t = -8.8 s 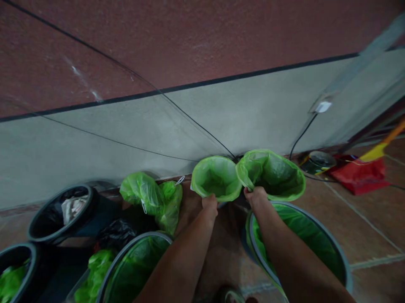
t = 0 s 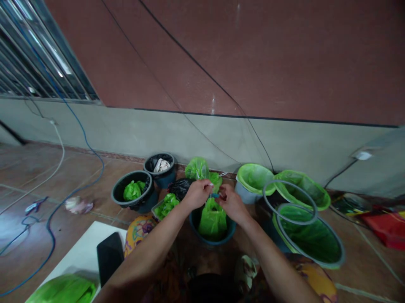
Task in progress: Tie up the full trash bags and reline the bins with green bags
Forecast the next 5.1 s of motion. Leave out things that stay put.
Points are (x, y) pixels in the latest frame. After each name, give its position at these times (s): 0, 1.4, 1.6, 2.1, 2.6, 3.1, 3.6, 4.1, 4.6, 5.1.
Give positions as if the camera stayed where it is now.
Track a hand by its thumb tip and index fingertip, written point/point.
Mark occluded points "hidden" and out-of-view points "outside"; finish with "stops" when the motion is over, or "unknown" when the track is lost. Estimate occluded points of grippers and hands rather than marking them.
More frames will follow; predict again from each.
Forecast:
full green drawstring trash bag: (213, 218) (211, 214) (211, 213) (211, 211) (212, 215) (212, 214) (212, 214) (211, 208) (211, 204) (213, 212)
left hand: (212, 187)/(214, 193) (223, 211)/(225, 212) (221, 199)/(221, 206) (218, 195)/(218, 198) (218, 199)/(220, 201) (217, 197)/(217, 200) (208, 202)/(209, 203) (204, 171)/(206, 178) (217, 175)/(223, 178) (221, 198)/(224, 199)
right hand: (215, 199)/(215, 190) (221, 177)/(219, 179) (224, 186)/(224, 185) (218, 207)/(220, 214) (221, 201)/(214, 201) (221, 197)/(218, 199) (228, 196)/(228, 200) (231, 202)/(232, 206) (216, 195)/(211, 190) (221, 186)/(218, 191)

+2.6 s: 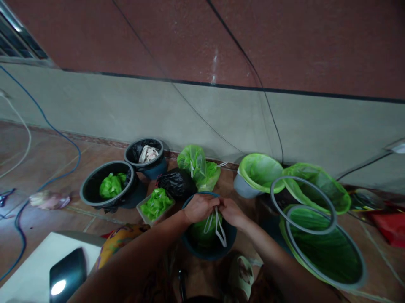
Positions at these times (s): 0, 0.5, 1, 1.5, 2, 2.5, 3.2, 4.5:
left hand: (215, 207)/(217, 208) (214, 204)/(214, 207) (202, 208)/(203, 210) (196, 172)/(199, 182) (216, 183)/(226, 186) (220, 206)/(223, 207) (222, 212)/(227, 218) (215, 203)/(220, 205)
right hand: (218, 208)/(210, 207) (220, 203)/(215, 205) (229, 201)/(228, 204) (232, 208)/(232, 213) (212, 205)/(206, 194) (220, 192)/(216, 197) (224, 197)/(225, 206) (222, 205)/(216, 207)

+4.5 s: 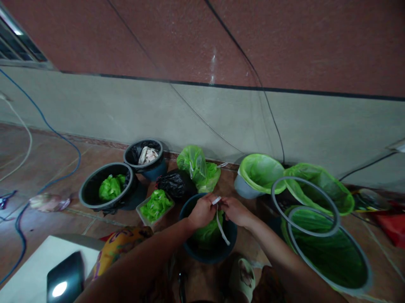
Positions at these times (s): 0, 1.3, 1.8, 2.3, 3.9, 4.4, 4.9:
full green drawstring trash bag: (208, 231) (209, 228) (209, 229) (206, 235) (169, 159) stops
small tied green trash bag: (211, 177) (211, 177) (211, 177) (211, 177) (211, 177) (208, 173) (206, 169)
left hand: (215, 205)/(220, 207) (209, 212)/(211, 212) unknown
right hand: (222, 207)/(216, 209) (230, 212)/(226, 211) (223, 233)/(212, 212) (215, 219)/(206, 214) unknown

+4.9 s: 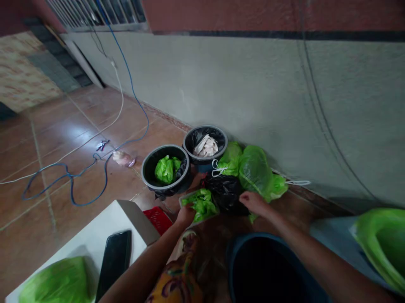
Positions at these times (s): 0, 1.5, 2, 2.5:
empty green bin liner: (201, 205) outside outside outside
left hand: (195, 212)/(195, 205) outside/(320, 290) outside (234, 291)/(239, 283)
right hand: (239, 200)/(239, 203) outside unknown

